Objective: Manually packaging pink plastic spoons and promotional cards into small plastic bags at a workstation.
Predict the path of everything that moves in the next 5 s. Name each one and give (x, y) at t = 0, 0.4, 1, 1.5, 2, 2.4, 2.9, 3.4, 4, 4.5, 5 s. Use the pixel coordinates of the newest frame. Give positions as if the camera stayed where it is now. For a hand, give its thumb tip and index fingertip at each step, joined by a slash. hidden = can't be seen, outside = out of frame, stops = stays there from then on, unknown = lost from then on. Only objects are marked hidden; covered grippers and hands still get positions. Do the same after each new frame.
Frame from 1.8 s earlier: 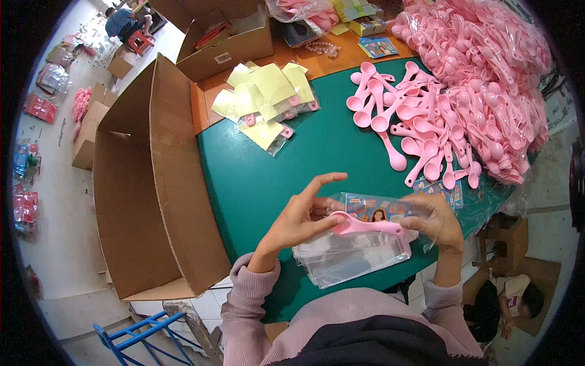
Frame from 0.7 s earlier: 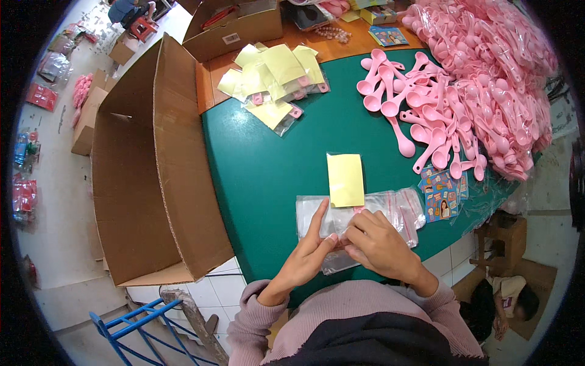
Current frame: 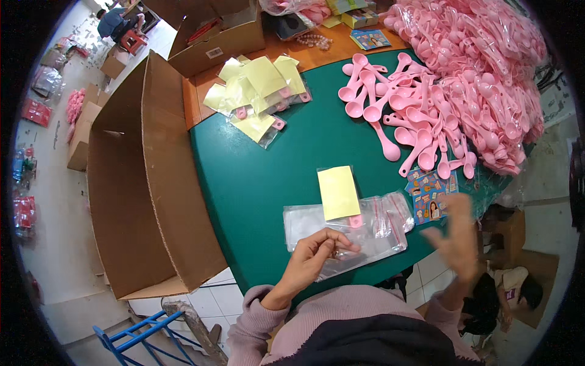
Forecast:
clear bag with pink spoon and card: (340, 201) (346, 206) (344, 206) (339, 205) (326, 190) (275, 124) stops
pink plastic spoon: (385, 141) (385, 141) (385, 141) (385, 141) (385, 141) (378, 131) (398, 208) (403, 198) (398, 199) (383, 209) (342, 239)
left hand: (332, 239)/(347, 243) (329, 249)/(330, 232) (339, 240)/(337, 236) (331, 235)/(326, 231) (322, 219)/(311, 188) (353, 218)/(351, 200) (348, 219)/(348, 208) (352, 217)/(349, 195) (352, 221)/(352, 199) (355, 223)/(360, 202) (351, 205)/(361, 211)
right hand: (427, 232)/(435, 207) (366, 241)/(368, 230) (365, 224)/(367, 225) (361, 219)/(363, 214) (372, 196)/(370, 183) (380, 139)/(380, 116) (414, 188)/(413, 176) (423, 190)/(424, 177) (419, 190)/(421, 174) (397, 194)/(400, 176) (376, 237)/(372, 211)

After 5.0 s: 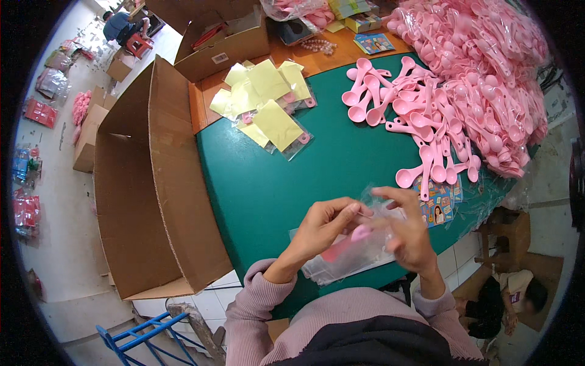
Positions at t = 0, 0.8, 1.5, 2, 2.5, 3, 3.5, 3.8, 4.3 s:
pink plastic spoon: (347, 242) (351, 235) (360, 235) (359, 239) (359, 243) (349, 232) (349, 234) (359, 225) (362, 196)
clear plastic bag: (354, 233) (361, 225) (362, 224) (367, 224) (364, 233) (363, 222) (363, 225) (362, 217) (369, 195)
blue picture card with yellow back: (437, 206) (442, 200) (389, 219) (377, 222) (368, 228) (363, 220) (365, 222) (363, 212) (363, 188)
left hand: (357, 208)/(367, 215) (361, 204)/(372, 210) (370, 216)/(373, 213) (371, 225)/(378, 203) (371, 234)/(368, 188) (337, 221)/(335, 215) (340, 223)/(338, 219) (343, 227)/(343, 200) (337, 217)/(324, 185)
right hand: (381, 241)/(378, 215) (460, 200)/(464, 193) (482, 220)/(486, 208) (387, 226)/(386, 214) (380, 236)/(378, 225) (402, 220)/(393, 207) (391, 230)/(385, 212) (386, 224)/(386, 212) (377, 210)/(381, 195)

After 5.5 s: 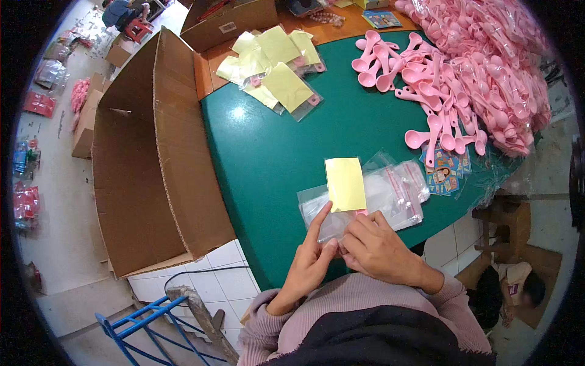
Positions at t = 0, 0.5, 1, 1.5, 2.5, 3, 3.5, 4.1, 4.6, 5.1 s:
pink plastic spoon: (362, 212) (358, 210) (368, 207) (366, 209) (314, 118) stops
clear plastic bag: (347, 195) (344, 191) (349, 192) (347, 188) (296, 104) stops
blue picture card with yellow back: (346, 184) (342, 180) (346, 182) (344, 182) (293, 98) stops
pink plastic spoon: (432, 139) (432, 139) (432, 139) (432, 139) (432, 138) (413, 145) (411, 152) (401, 167) (388, 167) (376, 174)
clear plastic bag: hidden hidden hidden hidden (366, 196) (360, 191) (356, 188) (355, 185) (354, 182) (366, 174)
left hand: (334, 240)/(326, 205) (340, 227)/(355, 220) (345, 238)/(345, 223) (344, 225)/(338, 222) (329, 160)/(320, 133) (372, 175)/(366, 162) (369, 167)/(363, 153) (364, 164)/(363, 151) (367, 162)/(368, 150) (369, 164)/(373, 164)
right hand: (345, 256)/(347, 244) (474, 208)/(477, 201) (376, 227)/(380, 217) (371, 203)/(375, 201) (427, 159)/(434, 148) (426, 163)/(432, 152) (441, 155)/(439, 150) (435, 161)/(432, 153) (418, 159)/(416, 151) (399, 155)/(408, 148)

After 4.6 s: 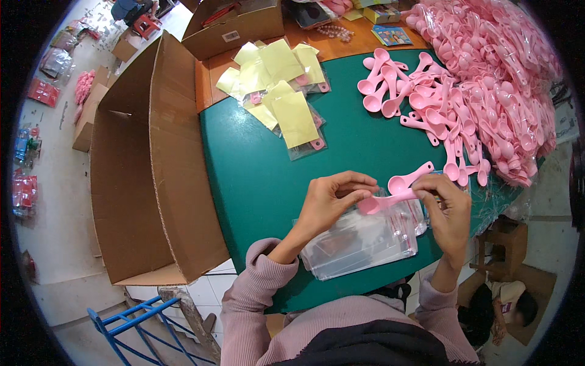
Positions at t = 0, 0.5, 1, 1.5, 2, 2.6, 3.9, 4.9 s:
pink plastic spoon: (388, 200) (375, 209) (354, 219) (341, 237) (350, 218) (354, 231) (376, 180) (372, 196)
clear plastic bag: (352, 216) (364, 210) (357, 211) (361, 230) (354, 211) (359, 219) (363, 160) (358, 181)
blue picture card with yellow back: (442, 205) (442, 205) (442, 205) (447, 205) (405, 210) (364, 208) (361, 149) (353, 167)
left hand: (367, 193)/(370, 179) (369, 196)/(373, 194) (366, 187)/(375, 195) (353, 209)/(358, 228) (365, 194)/(367, 200) (364, 214)/(367, 176) (345, 215)/(340, 180) (346, 214)/(356, 209)
right hand: (420, 194)/(419, 186) (401, 191)/(410, 185) (415, 230)/(413, 197) (451, 214)/(462, 202) (430, 204)/(427, 186) (375, 217)/(380, 204) (359, 220)/(359, 207) (390, 217)/(394, 194)

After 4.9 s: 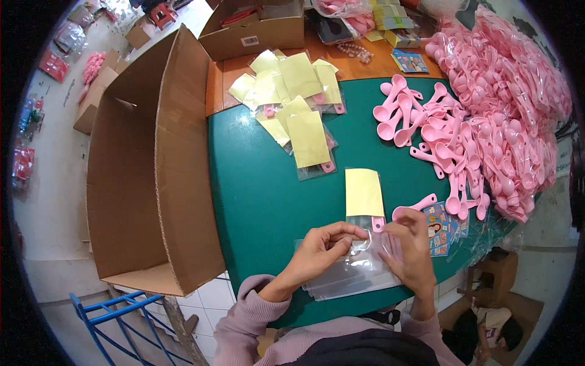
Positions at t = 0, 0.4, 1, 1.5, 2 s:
pink plastic spoon: (378, 222) (378, 233) (374, 233) (365, 210) (349, 161)
clear plastic bag: (366, 206) (363, 209) (360, 207) (351, 180) (340, 137)
blue picture card with yellow back: (364, 192) (362, 201) (358, 202) (350, 173) (340, 131)
left hand: (351, 239)/(361, 234) (355, 246)/(353, 235) (348, 238)/(344, 228) (344, 218)/(345, 186) (375, 247)/(372, 232)
right hand: (392, 245)/(401, 224) (380, 242)/(384, 235) (381, 228)/(385, 226) (416, 220)/(413, 203) (432, 211)/(434, 203)

